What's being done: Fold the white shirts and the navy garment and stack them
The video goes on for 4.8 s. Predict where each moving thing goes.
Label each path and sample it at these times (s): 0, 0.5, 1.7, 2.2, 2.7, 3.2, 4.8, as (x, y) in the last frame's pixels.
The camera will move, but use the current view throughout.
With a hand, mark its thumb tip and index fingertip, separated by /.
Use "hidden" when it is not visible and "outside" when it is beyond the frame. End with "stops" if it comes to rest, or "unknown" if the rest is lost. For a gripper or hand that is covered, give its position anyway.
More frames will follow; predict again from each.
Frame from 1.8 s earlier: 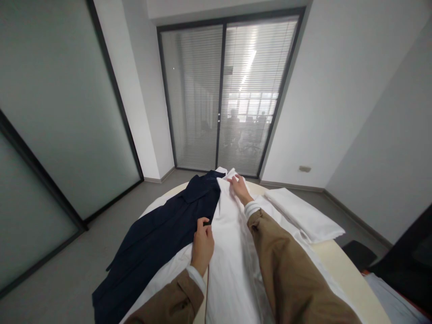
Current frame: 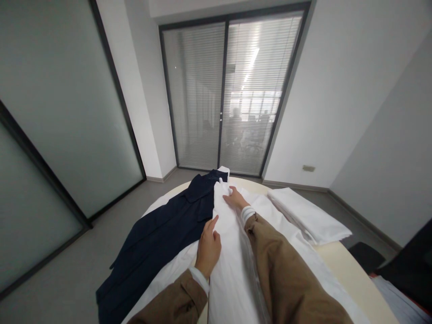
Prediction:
white shirt: (234, 250) (236, 254) (260, 277) (265, 279) (260, 275) (257, 267) (262, 273)
left hand: (215, 232)/(218, 216) (219, 234)/(219, 220) (246, 256)/(243, 235) (246, 258)/(243, 237) (247, 265)/(251, 249) stops
right hand: (225, 196)/(230, 188) (220, 206)/(220, 198) (273, 231)/(278, 220) unknown

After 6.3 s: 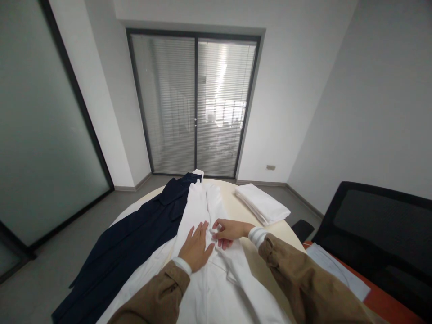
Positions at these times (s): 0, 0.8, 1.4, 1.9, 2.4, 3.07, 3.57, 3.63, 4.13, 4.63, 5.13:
left hand: (212, 244)/(209, 225) (218, 240)/(215, 222) (244, 293)/(257, 282) (234, 314)/(234, 297) outside/(241, 323) outside outside outside (217, 312)/(236, 312) outside outside
right hand: (212, 237)/(214, 231) (220, 224)/(220, 222) (233, 237)/(221, 226) (231, 235)/(223, 225) (227, 230)/(219, 220) (223, 217)/(222, 218) (222, 226)/(217, 220) (222, 228)/(216, 221) (222, 230)/(217, 221) (223, 220)/(220, 219) (222, 223)/(218, 223)

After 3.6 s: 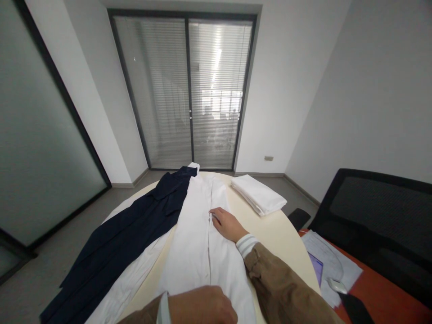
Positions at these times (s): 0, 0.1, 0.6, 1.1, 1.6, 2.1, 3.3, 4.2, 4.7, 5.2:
left hand: outside outside (206, 306)/(226, 306) outside outside (205, 276)/(222, 254) (219, 313)/(231, 304) (209, 272)/(216, 261) (215, 226)/(215, 214) (214, 231)/(215, 217)
right hand: (215, 219)/(210, 213) (215, 220)/(209, 213) (216, 222)/(210, 213) (216, 212)/(213, 211) (214, 216)/(210, 216) (215, 219)/(209, 216) (214, 222)/(208, 213) (208, 236)/(207, 216) (207, 247)/(208, 230) (230, 198)/(228, 196)

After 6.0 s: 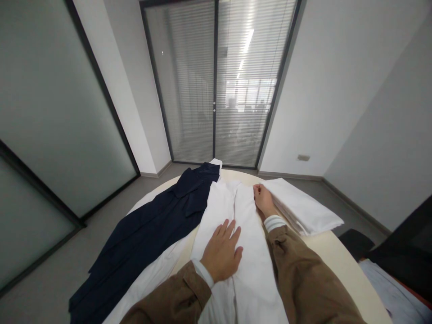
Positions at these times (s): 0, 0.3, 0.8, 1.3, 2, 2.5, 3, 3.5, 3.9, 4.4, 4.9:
white shirt: (236, 248) (237, 249) (237, 248) (240, 254) (239, 253) (238, 260) (242, 274) (243, 278) (238, 280) (241, 284) (244, 283)
left hand: (242, 249)/(242, 229) (242, 249)/(241, 228) (242, 249)/(241, 228) (241, 245)/(240, 225) (241, 246)/(237, 225) (239, 239)/(236, 221) (246, 237)/(241, 220) (240, 245)/(238, 239) (234, 238)/(236, 235) (252, 281)/(242, 233) (248, 280)/(242, 231)
right hand: (254, 187)/(252, 188) (252, 188)/(253, 189) (251, 187)/(251, 186) (236, 210)/(238, 199) (245, 202)/(247, 193) (242, 209)/(247, 195) (250, 236)/(251, 217) (248, 232)/(251, 215) (247, 230)/(251, 216) (247, 230)/(248, 217) (248, 230)/(252, 216)

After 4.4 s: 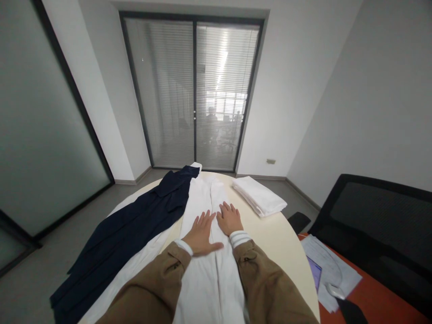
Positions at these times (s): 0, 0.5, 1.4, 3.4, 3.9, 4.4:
white shirt: (213, 252) (216, 251) (213, 243) (222, 260) (223, 253) (224, 253)
left hand: (220, 245)/(214, 215) (217, 245)/(214, 213) (192, 203)/(191, 204) (192, 244)/(195, 248) (195, 222)/(195, 208) (197, 237)/(190, 214)
right hand: (219, 213)/(220, 205) (220, 214)/(223, 203) (225, 204)/(229, 204) (242, 210)/(241, 227) (234, 221)/(231, 220) (237, 219)/(237, 205)

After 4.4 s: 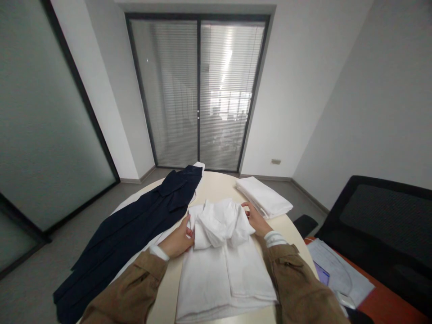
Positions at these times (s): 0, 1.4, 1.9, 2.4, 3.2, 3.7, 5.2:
white shirt: (225, 257) (224, 249) (222, 252) (223, 257) (224, 259) (223, 260) (218, 263)
left hand: (197, 239)/(190, 215) (203, 251)/(204, 221) (196, 227)/(195, 213) (201, 236)/(205, 225) (202, 250)/(206, 239) (198, 254)/(192, 246) (191, 209)/(191, 202)
right hand: (238, 221)/(239, 206) (238, 238)/(231, 212) (240, 213)/(237, 205) (239, 214)/(236, 205) (238, 215)/(238, 204) (238, 223)/(237, 213) (240, 213)/(239, 201)

